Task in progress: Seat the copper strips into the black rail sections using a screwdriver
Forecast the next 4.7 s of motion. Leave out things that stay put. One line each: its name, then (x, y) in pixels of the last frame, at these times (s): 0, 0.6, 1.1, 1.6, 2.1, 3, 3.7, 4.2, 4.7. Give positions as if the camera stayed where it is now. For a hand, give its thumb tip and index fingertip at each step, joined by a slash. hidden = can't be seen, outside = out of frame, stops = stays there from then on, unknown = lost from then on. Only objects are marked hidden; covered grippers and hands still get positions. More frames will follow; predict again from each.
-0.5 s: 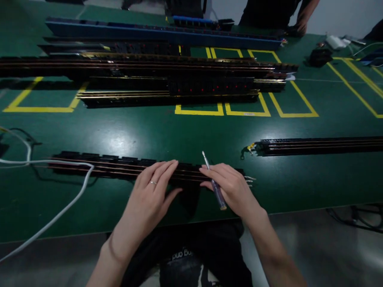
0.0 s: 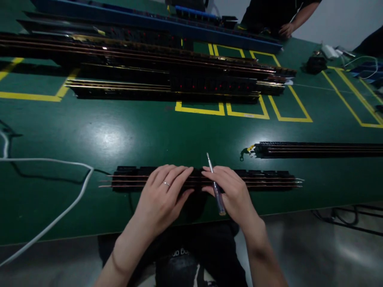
clear-handled screwdriver: (217, 189) (195, 193) (207, 181) (219, 188) (230, 185) (235, 192) (250, 192) (258, 192) (264, 192)
short black rail with copper strips: (203, 179) (223, 180) (223, 180) (225, 179) (215, 178) (224, 180) (186, 175) (174, 176) (164, 177)
left hand: (185, 186)/(189, 168) (157, 190)/(152, 169) (154, 189)/(157, 172) (176, 182)/(185, 171) (179, 182)/(186, 170) (196, 183)/(204, 169) (192, 181)/(196, 169) (201, 183)/(206, 171) (214, 184)/(219, 171)
right hand: (206, 187)/(203, 173) (163, 198)/(164, 191) (177, 181)/(179, 184) (194, 180)/(198, 188) (204, 177)/(208, 186) (210, 180)/(212, 185) (222, 179)/(224, 186) (231, 179)/(232, 187) (238, 183)/(238, 185)

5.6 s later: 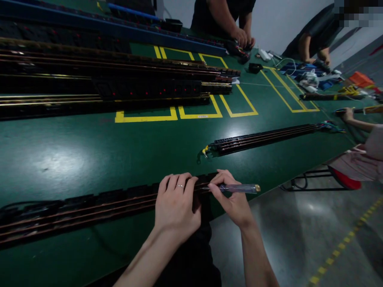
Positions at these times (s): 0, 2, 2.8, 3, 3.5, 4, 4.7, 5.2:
clear-handled screwdriver: (233, 188) (213, 193) (118, 206) (117, 213) (133, 219) (158, 210) (170, 207) (181, 211)
short black rail with copper strips: (117, 205) (159, 191) (168, 189) (168, 190) (178, 187) (185, 186) (183, 188) (159, 200)
left hand: (196, 196)/(199, 180) (109, 205)/(102, 184) (96, 215)/(91, 193) (93, 217)/(92, 195) (92, 212)/(97, 192) (120, 208)/(128, 191) (141, 208)/(141, 184) (128, 218)/(122, 194)
right hand: (209, 185)/(211, 189) (202, 189)/(202, 173) (77, 201)/(102, 208) (79, 206)/(102, 219) (103, 218)/(103, 218) (125, 214)/(131, 213) (143, 209)/(145, 211) (155, 213)/(159, 216)

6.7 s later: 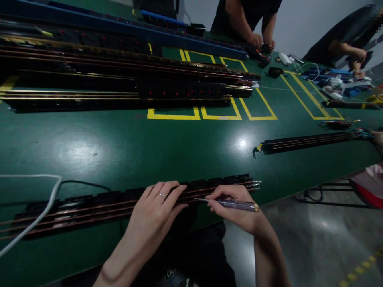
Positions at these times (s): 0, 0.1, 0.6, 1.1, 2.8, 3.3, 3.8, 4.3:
clear-handled screwdriver: (231, 203) (231, 206) (241, 202) (246, 201) (201, 205) (216, 187) (166, 218) (174, 206)
short black rail with copper strips: (141, 203) (135, 204) (133, 203) (140, 202) (123, 200) (201, 177) stops
left hand: (180, 199)/(185, 186) (174, 202)/(178, 186) (176, 197)/(183, 182) (187, 195)/(192, 180) (101, 210)/(95, 191) (162, 191)/(153, 168) (138, 193)/(131, 176) (137, 191)/(135, 173)
right hand: (207, 203)/(205, 204) (209, 204)/(206, 203) (219, 198)/(218, 199) (223, 197)/(221, 198) (189, 199)/(181, 188) (202, 185)/(199, 173) (137, 215)/(136, 206) (146, 198)/(152, 195)

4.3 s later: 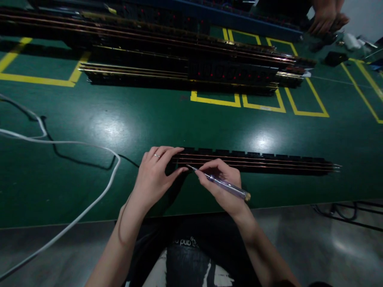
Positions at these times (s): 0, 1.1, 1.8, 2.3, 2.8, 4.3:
clear-handled screwdriver: (223, 184) (268, 187) (271, 189) (273, 188) (277, 186) (296, 183)
short black rail with copper strips: (245, 162) (234, 167) (211, 167) (200, 166) (184, 166) (179, 159)
left hand: (183, 165)/(183, 149) (202, 171)/(206, 156) (210, 172)/(213, 162) (219, 171)/(225, 158) (221, 171)/(223, 156) (216, 166)/(223, 150)
right hand: (197, 171)/(200, 171) (242, 177)/(243, 178) (243, 179)/(243, 179) (246, 178)/(247, 178) (248, 176)/(249, 176) (271, 173)/(271, 173)

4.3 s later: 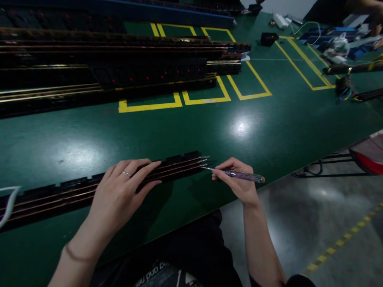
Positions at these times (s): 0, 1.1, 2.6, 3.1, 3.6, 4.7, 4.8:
clear-handled screwdriver: (236, 175) (180, 170) (122, 36) (137, 50) (174, 32) (166, 28) (167, 24)
short black rail with copper strips: (102, 189) (109, 174) (55, 35) (73, 53) stops
long black rail with brass-colored strips: hidden hidden hidden hidden (104, 21) (144, 24) (148, 14)
left hand: (157, 180)/(160, 161) (153, 169)/(154, 146) unknown
right hand: (212, 171)/(216, 170) (168, 171)/(160, 152) (111, 44)/(112, 36) (118, 45)/(122, 44) (160, 26)/(167, 24) (152, 26)/(159, 24) (151, 19)/(158, 18)

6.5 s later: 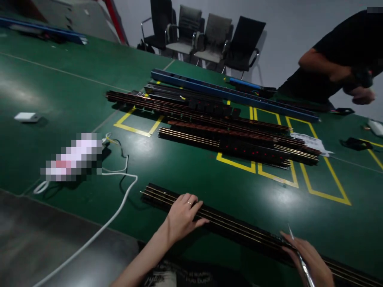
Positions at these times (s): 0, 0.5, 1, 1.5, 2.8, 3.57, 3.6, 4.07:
clear-handled screwdriver: (302, 261) (173, 196) (167, 194) (188, 203) (239, 212) (255, 224) (256, 225) (258, 229)
long black rail with brass-colored strips: (263, 242) (248, 235) (248, 237) (250, 235) (271, 229) (266, 232) (264, 233) (263, 236)
left hand: (207, 219)/(203, 203) (135, 189)/(140, 185) (139, 189)/(145, 186) (139, 188)/(144, 186) (204, 206)/(201, 191) (220, 217)/(223, 203) (218, 217)/(221, 203) (219, 227)/(223, 211)
right hand: (283, 249)/(281, 232) (161, 192)/(158, 187) (158, 193)/(155, 191) (177, 202)/(172, 198) (227, 206)/(220, 200) (250, 221)/(241, 217) (250, 221)/(242, 218) (246, 228)/(238, 223)

